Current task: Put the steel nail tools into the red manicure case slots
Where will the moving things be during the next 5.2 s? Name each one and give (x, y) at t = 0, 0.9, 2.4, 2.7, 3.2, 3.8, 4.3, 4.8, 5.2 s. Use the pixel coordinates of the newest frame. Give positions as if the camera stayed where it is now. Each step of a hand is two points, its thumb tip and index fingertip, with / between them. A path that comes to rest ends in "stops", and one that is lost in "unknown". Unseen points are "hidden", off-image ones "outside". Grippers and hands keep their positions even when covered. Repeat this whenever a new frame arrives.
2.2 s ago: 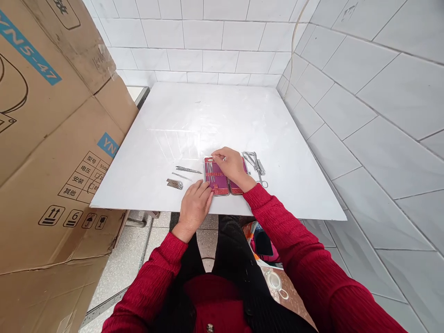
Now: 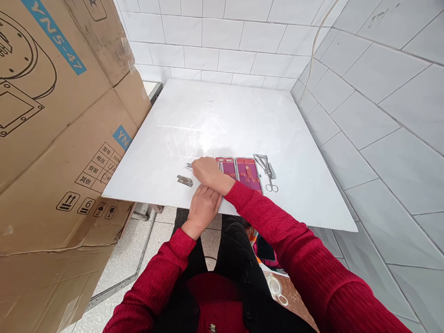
short thin steel pick: (189, 167) (225, 162) (222, 167) stops
slim steel nail tool: (198, 167) (198, 167) (198, 167) (198, 167) (190, 166) (227, 158) (224, 165) stops
right hand: (197, 170)/(196, 173) (229, 162)/(222, 150) (229, 161)/(222, 163) (211, 168)/(209, 173) (197, 178)/(194, 178) (232, 162)/(226, 149) (230, 163)/(223, 157) (230, 164)/(223, 165) (231, 162)/(225, 162)

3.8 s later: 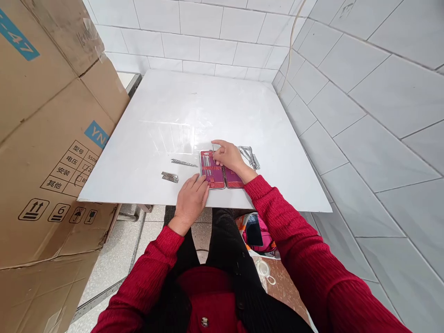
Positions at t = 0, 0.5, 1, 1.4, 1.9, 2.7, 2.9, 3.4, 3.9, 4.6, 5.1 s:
slim steel nail tool: (213, 153) (210, 159) (210, 162) stops
right hand: (217, 156)/(211, 143) (216, 157)/(208, 152) (215, 158)/(209, 160) (216, 156)/(211, 156) (217, 177)/(212, 166) (214, 176)/(211, 166) (214, 176)/(211, 166) (215, 175)/(211, 166) (209, 169)/(206, 169) (187, 163)/(190, 168) (188, 164)/(186, 167)

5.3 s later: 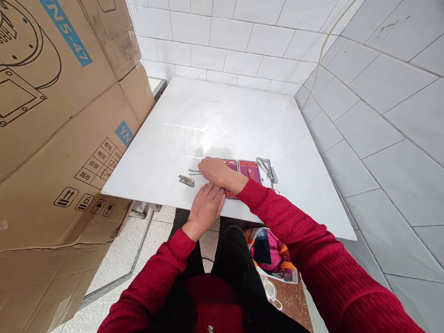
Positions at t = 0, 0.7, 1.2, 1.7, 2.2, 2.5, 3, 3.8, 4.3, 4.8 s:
slim steel cuticle pusher: (197, 170) (231, 162) (229, 164) (228, 171) (227, 173) hidden hidden hidden (229, 174) (229, 174)
flat steel nail tool: (196, 173) (196, 173) (196, 173) (196, 173) (196, 173) (196, 173) (197, 169) (228, 162) (229, 163) (228, 168)
right hand: (205, 170)/(203, 173) (233, 167)/(231, 150) (233, 165)/(228, 154) (238, 162)/(227, 162) (238, 164)/(228, 163) (226, 166)/(221, 167) (207, 166)/(207, 170) (231, 164)/(228, 152) (236, 161)/(233, 153) (234, 162)/(229, 156)

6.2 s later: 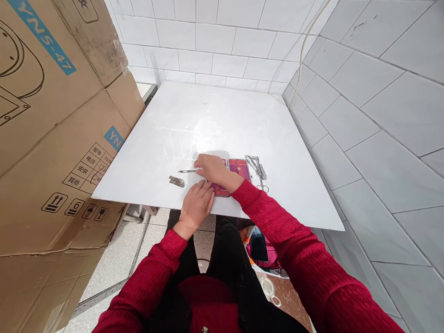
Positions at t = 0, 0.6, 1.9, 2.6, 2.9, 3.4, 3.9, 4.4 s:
pointed steel nail file: (189, 171) (188, 163) (218, 156) (222, 161) stops
right hand: (198, 170)/(197, 170) (193, 171)/(193, 171) (217, 156)/(221, 156) (226, 160)/(222, 145) (227, 161)/(221, 146) (227, 159)/(219, 146) (228, 160)/(222, 149) (228, 157)/(224, 147)

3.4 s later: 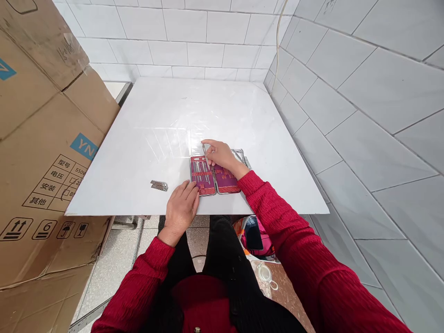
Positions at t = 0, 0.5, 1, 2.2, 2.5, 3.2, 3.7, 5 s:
pointed steel nail file: (206, 157) (208, 159) (209, 158) (208, 167) (210, 169) (209, 171) (208, 171) hidden
right hand: (210, 157)/(201, 144) (210, 158)/(203, 147) (211, 154)/(206, 145) (211, 155)/(204, 158) (211, 156)/(204, 159) (212, 156)/(205, 160) (210, 156)/(204, 157) (160, 194)/(159, 191)

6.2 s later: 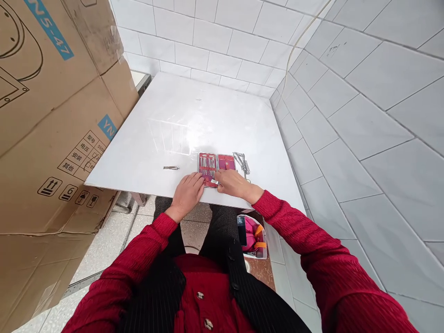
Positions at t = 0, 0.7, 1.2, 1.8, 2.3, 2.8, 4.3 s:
slanted steel nail clipper: (171, 167) (171, 167) (171, 167) (169, 169) (169, 169) (198, 165) (206, 178)
left hand: (203, 185)/(207, 180) (202, 185)/(207, 179) (202, 186)/(206, 182) (202, 188)/(202, 189) (202, 189)/(203, 187) (202, 187)/(205, 182) (205, 180)/(206, 175)
right hand: (221, 185)/(217, 182) (211, 185)/(208, 184) (208, 184)/(208, 184) (173, 168)/(175, 170) (174, 173)/(175, 171) (204, 169)/(203, 166) (207, 180)/(203, 178)

